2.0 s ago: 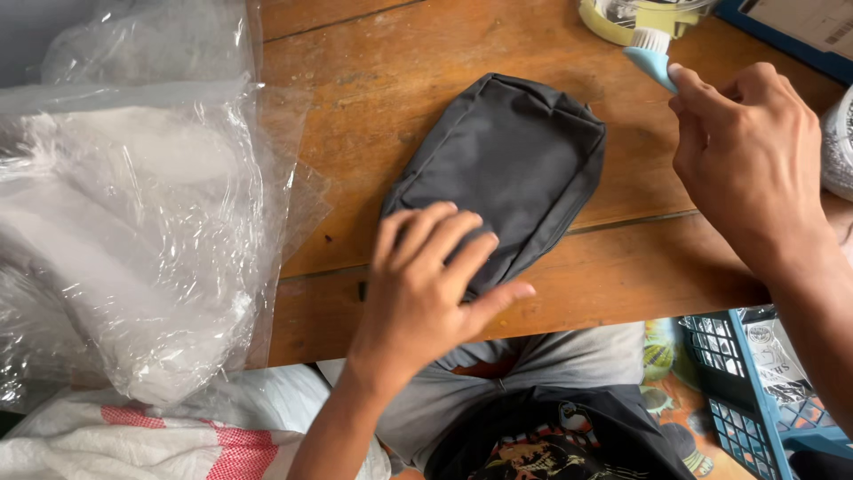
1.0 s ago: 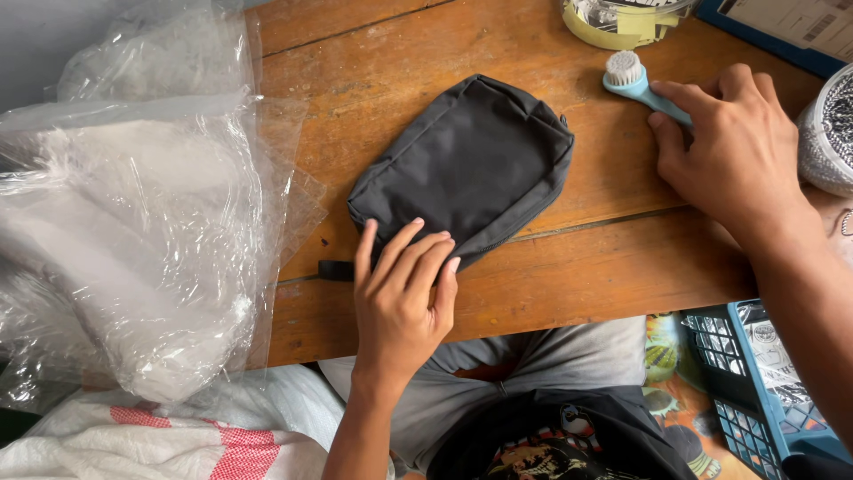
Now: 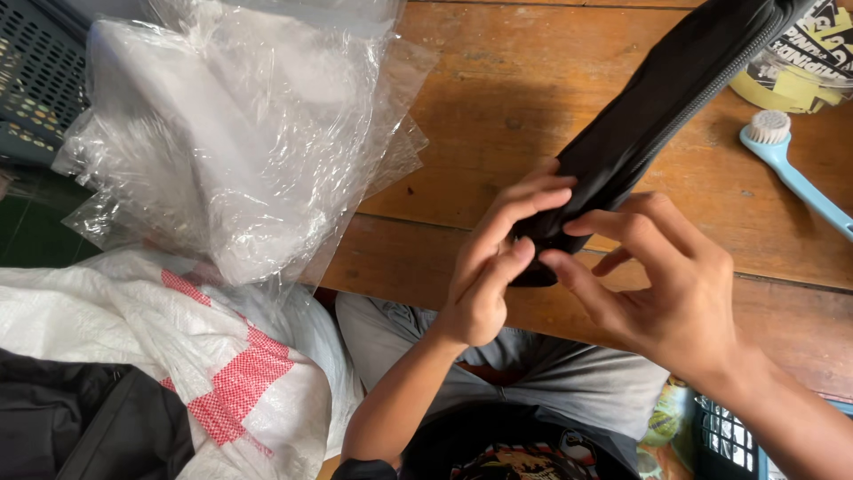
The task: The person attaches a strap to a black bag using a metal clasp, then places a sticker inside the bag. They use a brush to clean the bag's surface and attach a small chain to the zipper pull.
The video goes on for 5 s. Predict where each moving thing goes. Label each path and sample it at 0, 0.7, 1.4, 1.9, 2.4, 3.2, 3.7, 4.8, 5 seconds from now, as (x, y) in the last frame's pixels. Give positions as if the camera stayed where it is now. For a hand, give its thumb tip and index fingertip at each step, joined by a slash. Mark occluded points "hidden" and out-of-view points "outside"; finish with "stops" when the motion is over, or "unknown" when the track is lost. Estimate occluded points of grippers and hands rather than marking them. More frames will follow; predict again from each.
black zippered bag: (653, 113) (614, 133) (609, 167) (583, 195) (636, 214) (606, 207) (519, 119) (521, 118) (527, 110)
left hand: (524, 241)/(566, 196) (553, 244)/(535, 268) (466, 253)/(493, 256) (614, 259)/(620, 247) (666, 193)/(662, 180) (627, 166)/(633, 158) (575, 196)/(564, 156) (650, 137)/(633, 107) (651, 133)/(643, 117)
right hand: (549, 261)/(577, 232) (571, 248)/(602, 231) (688, 204)/(699, 218) (709, 220)/(714, 238) (601, 284)/(625, 301) (597, 258)/(580, 240) unknown

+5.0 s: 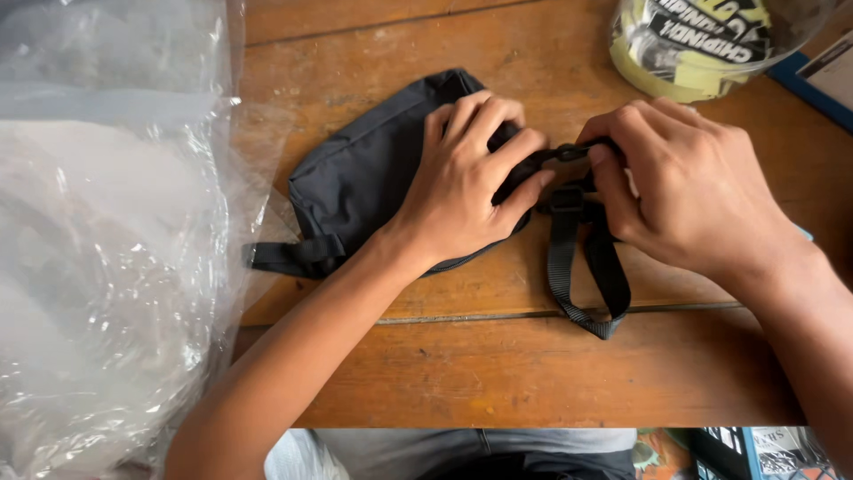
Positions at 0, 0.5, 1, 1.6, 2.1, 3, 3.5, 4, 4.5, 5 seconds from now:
black zippered bag: (403, 173) (401, 181) (405, 190) (407, 193) (408, 194) (399, 193) (386, 191) (369, 192) stops
black strap with clasps: (584, 237) (569, 245) (565, 250) (563, 247) (558, 246) (565, 255) (556, 259) (547, 260) (544, 265) (535, 272)
left hand: (550, 175)/(539, 153) (530, 183)/(535, 168) (533, 168)/(537, 174) (534, 178)/(539, 171) (527, 177)/(532, 160) (526, 180)/(497, 151) (520, 178)/(490, 171) (490, 155)/(499, 185) (489, 158)/(501, 186) (494, 176)/(504, 204)
right hand: (603, 153)/(596, 141) (567, 171)/(556, 155) (576, 166)/(562, 164) (576, 157)/(556, 156) (557, 148)/(546, 154) (569, 167)/(559, 144) (572, 165)/(557, 145) (560, 162)/(557, 134) (562, 160)/(565, 136) (566, 171)/(572, 150)

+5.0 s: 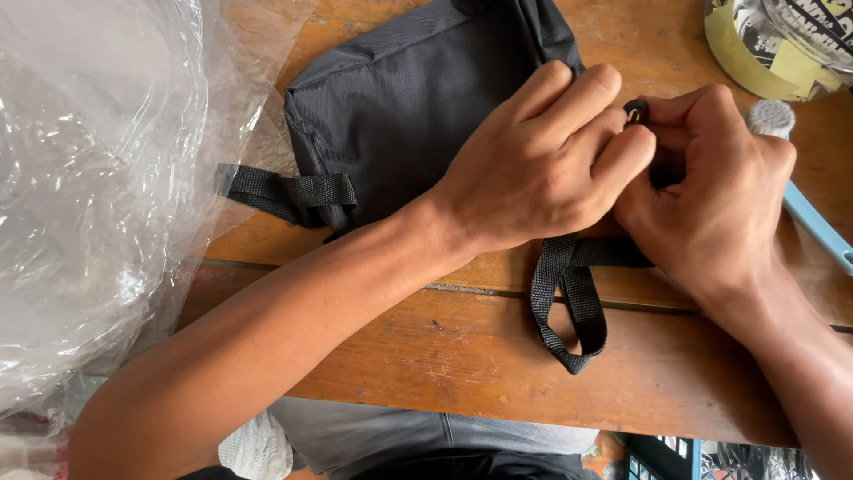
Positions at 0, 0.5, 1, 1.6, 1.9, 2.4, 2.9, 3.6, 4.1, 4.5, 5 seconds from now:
black zippered bag: (426, 113) (427, 114) (414, 116) (411, 191) (507, 477) hidden hidden (506, 368) (534, 269) (535, 239) (534, 250)
black strap with clasps: (570, 253) (570, 251) (587, 232) (578, 227) (592, 237) (590, 233) (588, 230) (584, 217) (657, 106) (659, 236) (662, 236)
left hand: (624, 113)/(604, 159) (604, 99)/(590, 83) (588, 89)/(557, 103) (533, 30)/(528, 29) (718, 198)/(586, 175) (525, 435)/(524, 403) (483, 477)/(488, 461) (410, 316)/(396, 294) (460, 176)/(427, 207) (514, 167)/(453, 80) (689, 87)/(626, 130)
right hand: (641, 143)/(656, 119) (627, 118)/(639, 110) (654, 99)/(659, 89) (637, 103)/(640, 83) (646, 103)/(648, 85) unknown

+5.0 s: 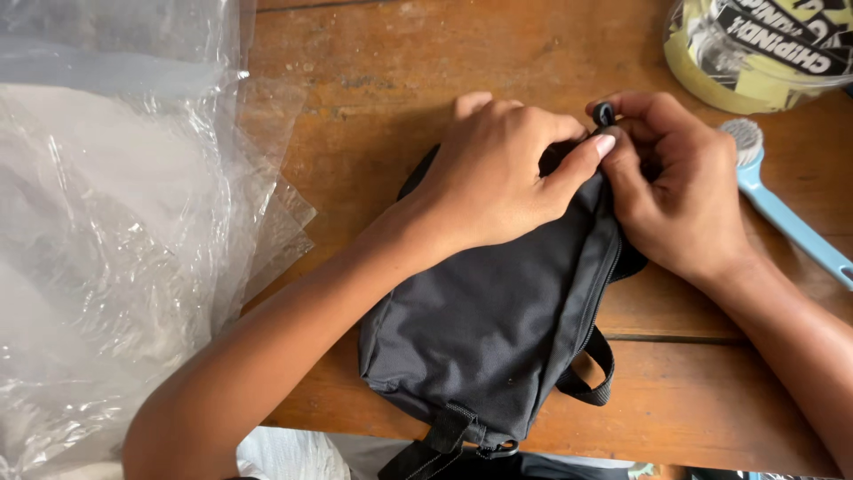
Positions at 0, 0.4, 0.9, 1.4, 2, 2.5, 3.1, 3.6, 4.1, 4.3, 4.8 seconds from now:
black strap with clasps: (629, 264) (627, 258) (623, 258) (621, 264) (615, 325) (618, 328) (620, 329) (619, 326) (622, 329) stops
left hand: (604, 140)/(570, 174) (588, 151)/(603, 147) (589, 155)/(583, 151) (584, 161)/(587, 147) (575, 160)/(581, 133) (572, 163)/(575, 122) (571, 167)/(581, 134) (563, 157)/(583, 129) (572, 162)/(582, 131) (572, 163)/(584, 133) (567, 167)/(579, 141)
right hand: (608, 134)/(600, 117) (614, 133)/(614, 124) (610, 154)/(612, 119) (615, 159)/(621, 136) (614, 158)/(620, 134) (615, 158)/(628, 138) (619, 160)/(629, 141) (617, 152)/(626, 138) (615, 156)/(631, 140) (617, 154)/(628, 139) (622, 160)/(643, 144)

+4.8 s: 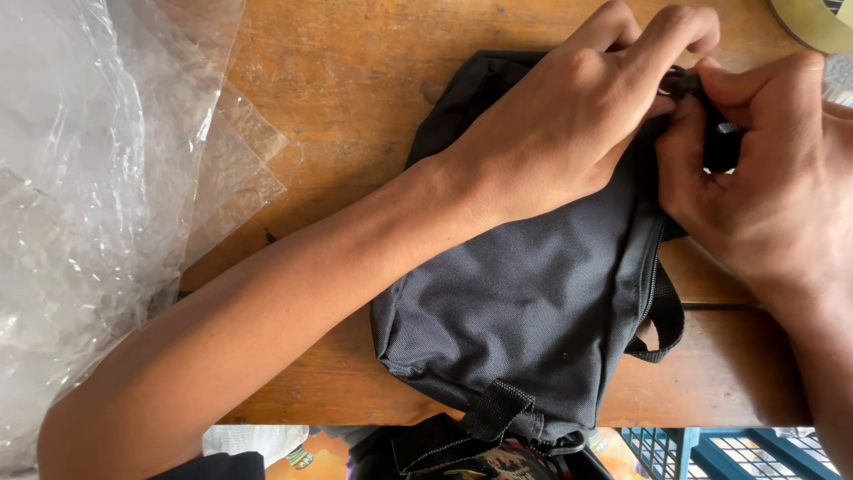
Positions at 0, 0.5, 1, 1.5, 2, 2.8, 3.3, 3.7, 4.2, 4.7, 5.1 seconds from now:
black zippered bag: (522, 251) (528, 251) (542, 247) (545, 245) (535, 240) (524, 190) (528, 114) outside outside outside outside
black strap with clasps: (668, 300) (669, 308) (677, 308) (681, 312) (685, 226) (661, 201) (766, 123) outside outside outside outside
left hand: (642, 102)/(695, 65) (619, 98)/(709, 37) (636, 92)/(732, 3) (652, 111)/(703, 32) (649, 81)/(692, 20) (727, 183)/(713, 110) (520, 304)/(579, 277) (490, 184)/(528, 147) (533, 171)/(532, 181) (634, 163)/(601, 167) (576, 145)/(607, 130)
right hand: (693, 99)/(731, 79) (704, 86)/(737, 63) (697, 95)/(745, 80) (700, 91)/(733, 95) (710, 97)/(721, 35) (723, 78)/(720, 47) outside outside (658, 187)/(635, 125) (614, 154)/(619, 106) (632, 136)/(638, 96)

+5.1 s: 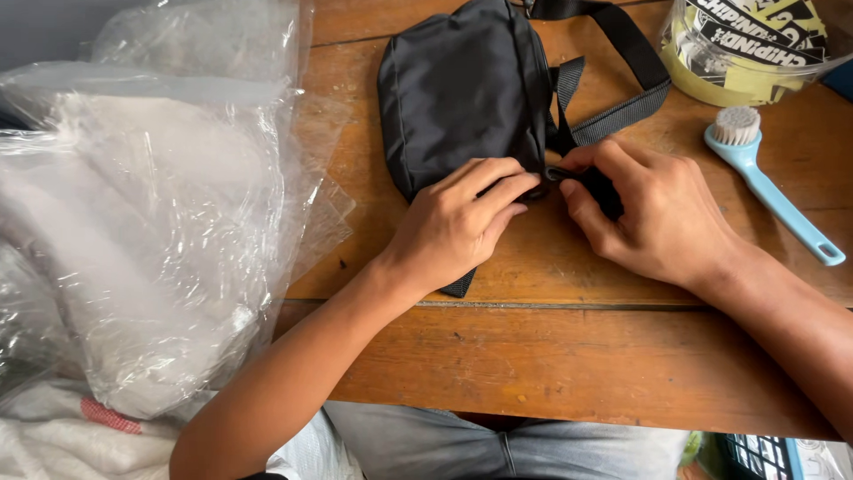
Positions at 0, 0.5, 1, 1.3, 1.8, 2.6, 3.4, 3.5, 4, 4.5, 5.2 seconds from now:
black zippered bag: (464, 104) (470, 110) (471, 110) (471, 113) (470, 115) (467, 121) (462, 130) (462, 132) (464, 133) (456, 140) (439, 112)
black strap with clasps: (650, 91) (651, 93) (657, 94) (660, 94) (661, 97) (654, 104) (648, 118) (651, 120) (649, 129) (648, 134) (630, 110)
left hand: (523, 197)/(535, 184) (528, 190)/(533, 180) (535, 188)/(531, 185) (528, 185)/(532, 187) (522, 185)/(530, 192) (525, 190)/(525, 203) (519, 187)/(514, 214) (518, 188)/(514, 214) (522, 196)/(526, 209) (520, 198)/(512, 225) (503, 172)/(496, 174)
right hand: (571, 190)/(571, 165) (565, 192)/(565, 151) (570, 187)/(575, 155) (566, 194)/(576, 177) (562, 197)/(577, 190) (565, 204)/(589, 197) (568, 203)/(593, 195) (569, 203)/(593, 195) (562, 210)/(590, 200) (558, 215)/(589, 207) (554, 203)/(559, 169)

